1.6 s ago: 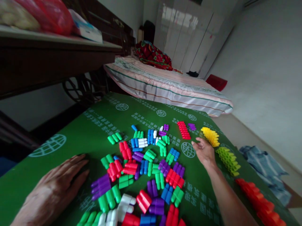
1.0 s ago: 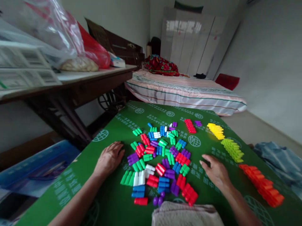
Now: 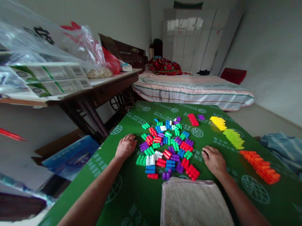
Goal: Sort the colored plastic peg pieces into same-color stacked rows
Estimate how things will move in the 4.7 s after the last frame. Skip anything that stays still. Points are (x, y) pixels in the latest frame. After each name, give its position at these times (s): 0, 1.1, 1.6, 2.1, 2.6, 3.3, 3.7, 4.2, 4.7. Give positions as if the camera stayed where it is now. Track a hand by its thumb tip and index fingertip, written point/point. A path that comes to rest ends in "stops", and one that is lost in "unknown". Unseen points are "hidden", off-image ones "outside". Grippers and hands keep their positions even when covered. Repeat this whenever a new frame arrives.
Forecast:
left hand: (136, 141)/(136, 137) (161, 157)/(165, 150) (161, 160)/(168, 151) (162, 158)/(168, 151) (160, 158)/(165, 151) (166, 182)/(168, 168) (159, 150)/(160, 148) (162, 144)/(163, 142) (165, 146)/(166, 142)

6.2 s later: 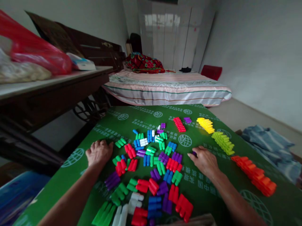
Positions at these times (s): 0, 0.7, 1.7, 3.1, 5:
small purple peg piece: (194, 153) (194, 139) (188, 123) stops
purple ridged peg piece: (163, 126) (163, 126) (163, 126) (161, 125) (189, 123)
right hand: (191, 153)/(193, 153) (191, 141)/(193, 141) (188, 124)/(192, 118) (162, 128)/(160, 126) (189, 126)/(191, 120)

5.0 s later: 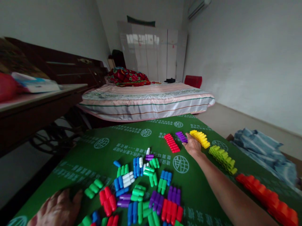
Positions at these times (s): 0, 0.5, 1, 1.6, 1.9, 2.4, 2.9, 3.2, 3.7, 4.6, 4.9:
purple double peg piece: (150, 157) (150, 157) (150, 157) (148, 162) (174, 143) (182, 144) (190, 146) (188, 144) (188, 143) (190, 147) (190, 147)
right hand: (184, 143)/(186, 135) (185, 141)/(188, 133) (168, 148)/(166, 148) (148, 159)/(145, 159) (171, 147)/(172, 142) unknown

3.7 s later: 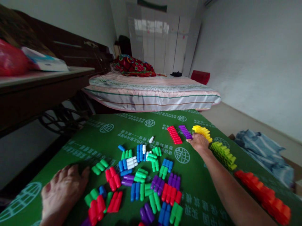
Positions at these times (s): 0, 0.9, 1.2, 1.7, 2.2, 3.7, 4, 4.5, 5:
purple multi-peg piece: hidden hidden hidden outside (177, 208) (184, 127) stops
left hand: (87, 165)/(79, 169) (89, 171)/(81, 170) (89, 171)/(81, 170) (92, 172)/(84, 170) (93, 170)/(84, 169) (90, 167)/(81, 168) stops
right hand: (187, 139)/(192, 140) (148, 172)/(149, 172) (152, 185)/(151, 182) outside (182, 216)/(181, 216) (183, 127)/(184, 124) (183, 127)/(183, 125) (183, 126)/(185, 123) (181, 189)/(173, 185)

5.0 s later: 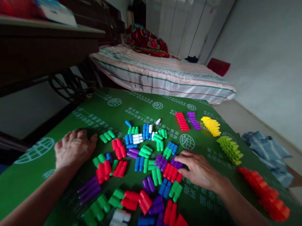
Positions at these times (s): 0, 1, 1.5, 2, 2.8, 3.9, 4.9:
purple triple peg piece: (177, 163) (191, 129) (195, 119) (195, 119) (195, 121) stops
purple triple peg piece: (161, 163) (161, 163) (161, 163) (161, 163) (161, 163) (161, 164) (198, 170)

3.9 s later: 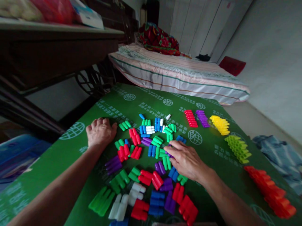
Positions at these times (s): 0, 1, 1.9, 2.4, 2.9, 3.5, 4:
purple triple peg piece: (170, 153) (203, 162) (201, 159) (202, 158) (203, 158) (197, 158) (195, 157)
right hand: (172, 157)/(165, 153) (206, 167)/(204, 160) (205, 165)/(200, 156) (205, 164)/(200, 155) (205, 164)/(201, 156) (200, 165)/(195, 157) (200, 165)/(194, 156)

